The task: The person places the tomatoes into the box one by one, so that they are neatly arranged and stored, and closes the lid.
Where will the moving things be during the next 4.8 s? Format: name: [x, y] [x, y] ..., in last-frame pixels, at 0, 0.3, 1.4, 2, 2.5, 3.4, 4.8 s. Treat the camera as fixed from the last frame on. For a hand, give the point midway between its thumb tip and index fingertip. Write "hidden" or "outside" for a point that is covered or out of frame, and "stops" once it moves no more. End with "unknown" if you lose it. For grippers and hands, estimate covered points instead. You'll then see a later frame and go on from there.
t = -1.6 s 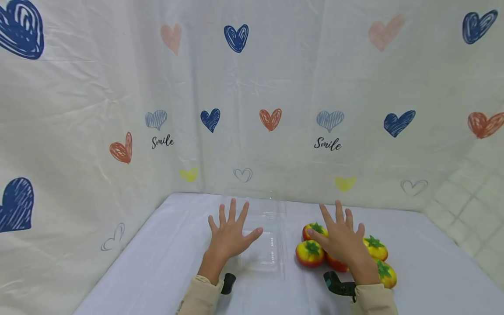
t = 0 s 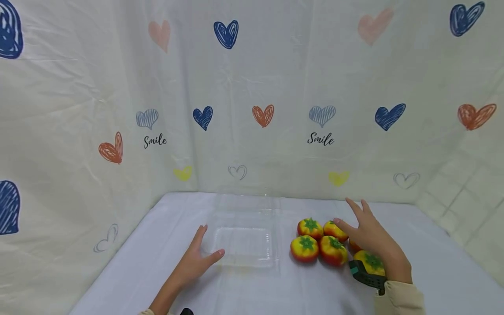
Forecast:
red and yellow tomato: [355, 245] [355, 245] [358, 236] [359, 213] [342, 204] [276, 199] [222, 224]
right hand: [348, 211] [356, 222] [369, 232] [367, 203] [349, 195] [282, 192] [228, 225]

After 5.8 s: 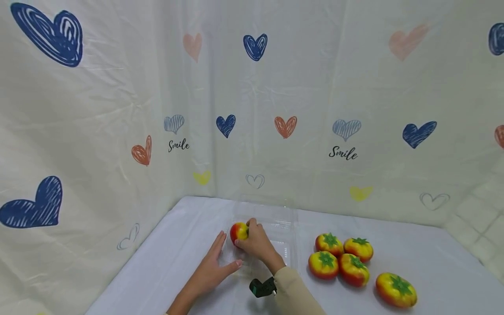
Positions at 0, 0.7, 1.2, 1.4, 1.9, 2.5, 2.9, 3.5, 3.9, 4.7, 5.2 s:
red and yellow tomato: [396, 290] [396, 290] [396, 290] [396, 290] [396, 290] [396, 290] [398, 290] [399, 291] [382, 264] [294, 237] [266, 234]
right hand: [246, 235] [258, 226] [289, 225] [303, 227] [336, 241] [384, 272] [394, 286] [390, 282] [375, 255] [296, 229] [268, 228]

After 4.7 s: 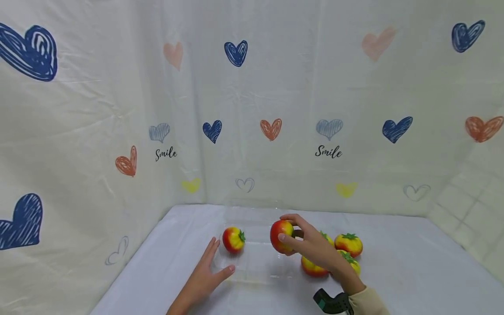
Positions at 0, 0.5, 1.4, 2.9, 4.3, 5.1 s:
red and yellow tomato: [283, 237] [255, 236] [232, 252] [229, 257] stops
right hand: [285, 229] [257, 230] [234, 249] [236, 251] [296, 216] [343, 223]

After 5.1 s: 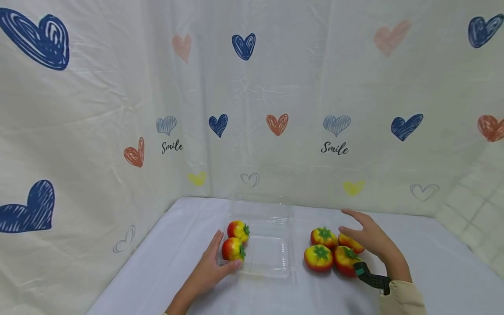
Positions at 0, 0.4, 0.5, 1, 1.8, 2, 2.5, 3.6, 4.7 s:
red and yellow tomato: [351, 242] [352, 241] [352, 240] [354, 239] [356, 223] [347, 219] [325, 212] [280, 215] [257, 231]
right hand: [348, 221] [347, 231] [347, 233] [359, 236] [365, 216] [357, 213] [333, 207] [287, 213] [262, 230]

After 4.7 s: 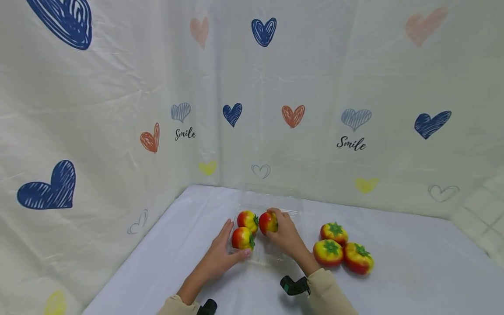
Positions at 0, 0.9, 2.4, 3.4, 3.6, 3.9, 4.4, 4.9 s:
right hand: [273, 223] [272, 223] [284, 220] [304, 212] [310, 212] [322, 217] [348, 224] [358, 245]

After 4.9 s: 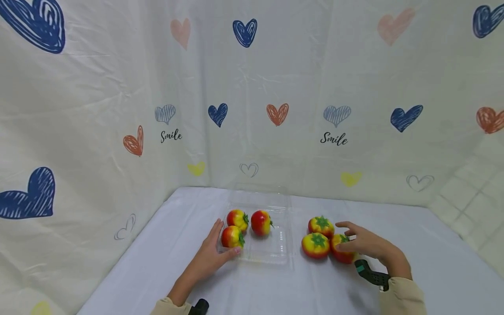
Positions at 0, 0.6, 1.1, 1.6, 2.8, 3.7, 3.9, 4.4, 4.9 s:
red and yellow tomato: [343, 249] [344, 247] [351, 234] [336, 218] [278, 220] [255, 236] stops
right hand: [343, 236] [342, 244] [353, 229] [341, 215] [281, 218] [258, 235] stops

